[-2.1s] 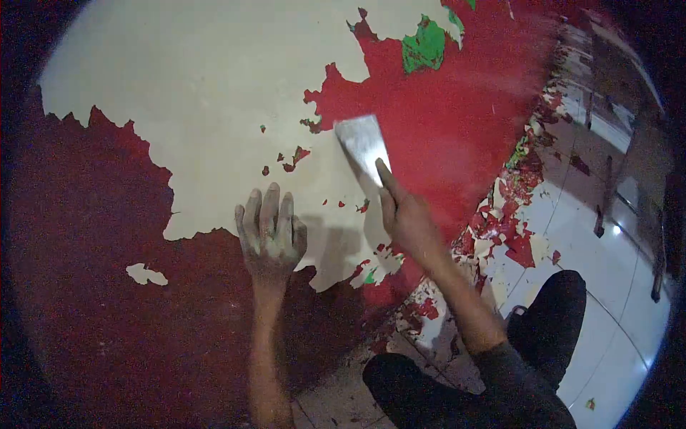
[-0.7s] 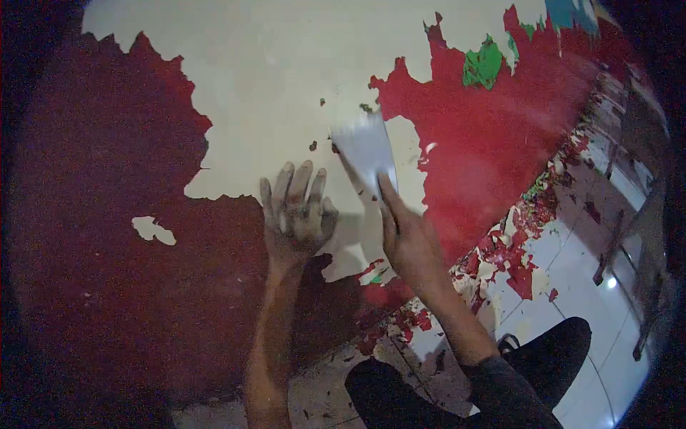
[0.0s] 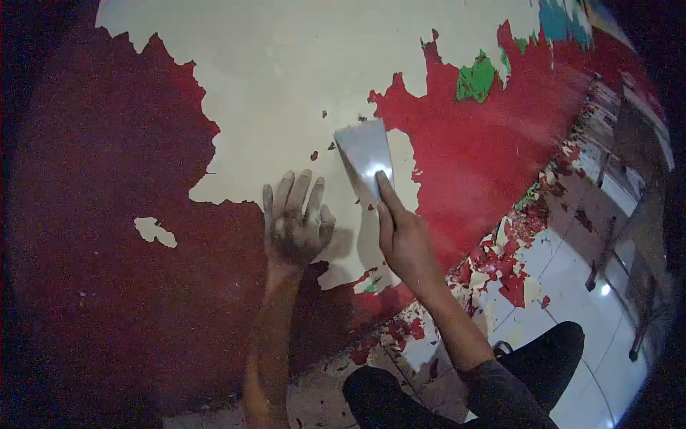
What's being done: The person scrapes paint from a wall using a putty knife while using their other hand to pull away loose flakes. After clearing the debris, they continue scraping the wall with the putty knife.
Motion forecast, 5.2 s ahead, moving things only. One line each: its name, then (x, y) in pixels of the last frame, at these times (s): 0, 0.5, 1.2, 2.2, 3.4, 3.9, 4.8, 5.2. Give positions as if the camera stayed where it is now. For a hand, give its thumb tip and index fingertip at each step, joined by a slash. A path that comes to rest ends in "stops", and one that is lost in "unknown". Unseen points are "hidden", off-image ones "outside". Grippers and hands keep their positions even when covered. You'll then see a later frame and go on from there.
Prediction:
metal putty knife: (372, 164) (363, 171) (346, 165) (360, 136) (366, 148) (364, 136) (373, 159) (366, 140)
left hand: (323, 208)/(320, 182) (321, 211)/(318, 186) (315, 208)/(312, 182) (317, 209)/(312, 183) (314, 210)/(314, 182) (315, 208)/(315, 183) (340, 162)/(344, 140) (341, 156)/(340, 133)
right hand: (381, 214)/(384, 175) (379, 233)/(379, 196) (365, 222)/(362, 185) (374, 192)/(375, 155) (382, 200)/(383, 163) (383, 184)/(380, 148) (388, 204)/(392, 162) (385, 185)/(390, 149)

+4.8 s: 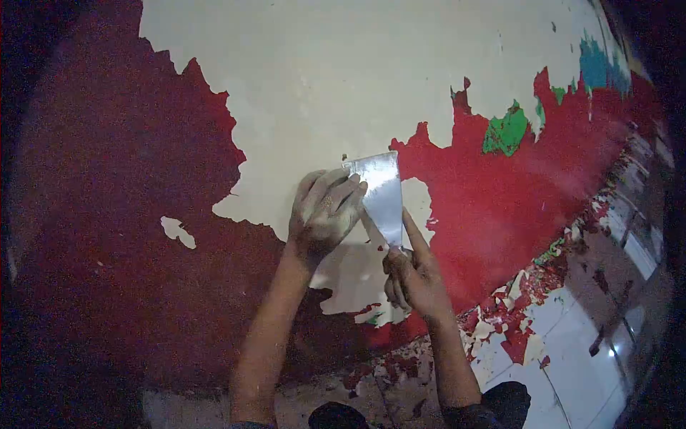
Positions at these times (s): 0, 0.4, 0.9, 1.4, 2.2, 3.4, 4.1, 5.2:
metal putty knife: (386, 206) (382, 187) (389, 197) (389, 198) (410, 210) (406, 218) (407, 224) (395, 233)
left hand: (356, 204)/(361, 185) (358, 198)/(359, 177) (360, 201)/(363, 183) (360, 203)/(366, 186) (360, 190)/(350, 163) (335, 180)/(338, 142) (335, 179)/(338, 141) unknown
right hand: (393, 251)/(405, 211) (392, 234)/(405, 198) (400, 242)/(411, 203) (400, 242)/(411, 204) (413, 255)/(434, 216) (404, 267)/(413, 238) (404, 269)/(416, 239) (396, 262)/(407, 233)

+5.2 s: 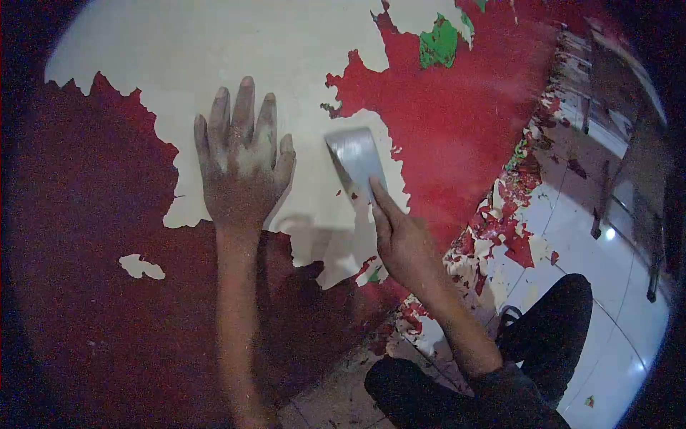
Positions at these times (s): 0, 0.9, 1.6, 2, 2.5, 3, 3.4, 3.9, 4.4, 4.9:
metal putty knife: (363, 171) (381, 129) (376, 161) (385, 158) (393, 166) (386, 132) (378, 135) (376, 135) (372, 128) (371, 148)
right hand: (377, 200)/(376, 167) (390, 181)/(392, 152) (391, 199)/(389, 170) (399, 199)/(397, 173) (403, 201)/(401, 172) (399, 190)/(399, 155) (391, 182)/(391, 151) (392, 183)/(389, 153) (390, 182)/(387, 147) (387, 199)/(384, 164)

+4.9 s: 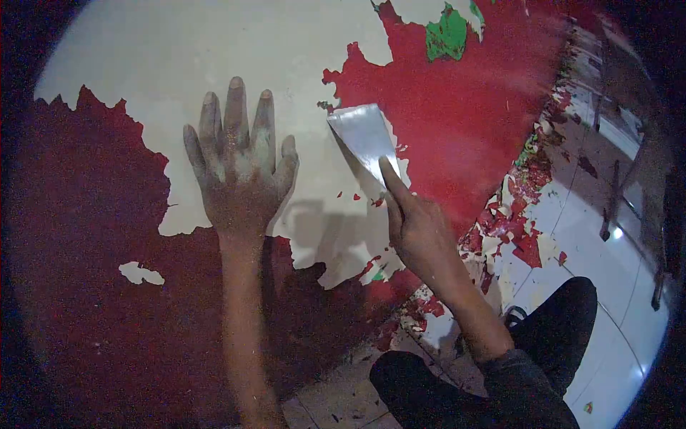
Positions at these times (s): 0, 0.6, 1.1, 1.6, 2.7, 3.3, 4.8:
metal putty knife: (372, 149) (373, 142) (371, 146) (365, 153) (363, 152) (367, 143) (409, 60)
right hand: (389, 204)/(386, 166) (394, 202)/(391, 163) (390, 203)/(388, 167) (385, 208)/(382, 171) (385, 203)/(382, 165) (387, 197)/(384, 153) (410, 111)/(419, 78)

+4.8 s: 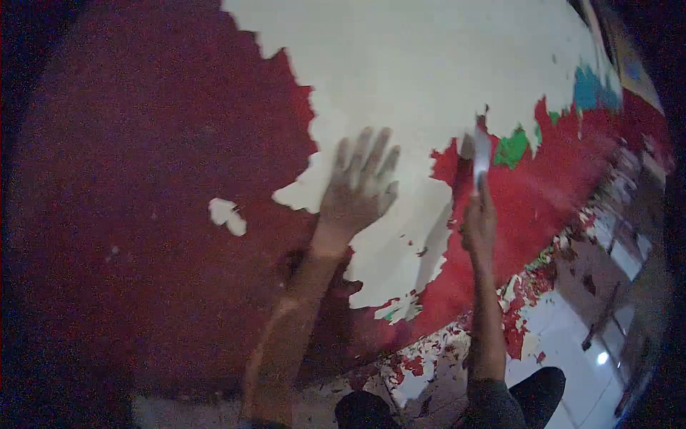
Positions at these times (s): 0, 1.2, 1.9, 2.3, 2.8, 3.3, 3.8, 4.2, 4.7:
metal putty knife: (481, 166) (334, 184) (364, 220) (344, 199) (361, 195) (362, 185) (366, 182) (355, 183) (355, 187)
left hand: (392, 184)/(393, 147) (249, 193)/(239, 167) (244, 197)/(235, 170) (249, 194)/(241, 169) (254, 195)/(245, 170) (254, 193)/(244, 169) (261, 193)/(251, 167) (257, 195)/(249, 168) (253, 197)/(245, 169)
right hand: (471, 199)/(482, 179) (354, 224)/(362, 190) (373, 249)/(381, 219) (364, 240)/(371, 205) (378, 232)/(387, 200) (382, 223)/(388, 190) (383, 216)/(391, 183) (377, 220)/(380, 183) (376, 226)/(380, 189)

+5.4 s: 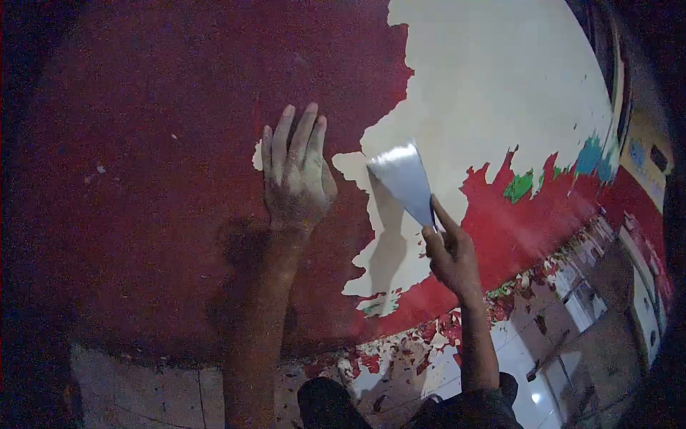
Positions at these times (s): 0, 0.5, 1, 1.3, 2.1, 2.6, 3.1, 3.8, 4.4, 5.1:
metal putty knife: (411, 190) (410, 205) (365, 201) (363, 207) (408, 190) (391, 200) (381, 196) (364, 190) (365, 184) (372, 193)
left hand: (318, 148)/(319, 118) (341, 173)/(353, 146) (346, 193)/(361, 177) (343, 197)/(361, 182) (361, 206)/(369, 186) (360, 199)/(362, 188) (352, 190)/(358, 184) (298, 159)/(305, 109) (294, 162)/(307, 115) (303, 160)/(299, 113)
right hand: (425, 230)/(433, 200) (412, 246)/(422, 218) (355, 245)/(371, 219) (354, 254)/(369, 231) (420, 238)/(430, 208) (401, 247)/(409, 219) (387, 239)/(396, 213) (372, 232)/(381, 207) (381, 234)/(388, 204) (378, 232)/(388, 201)

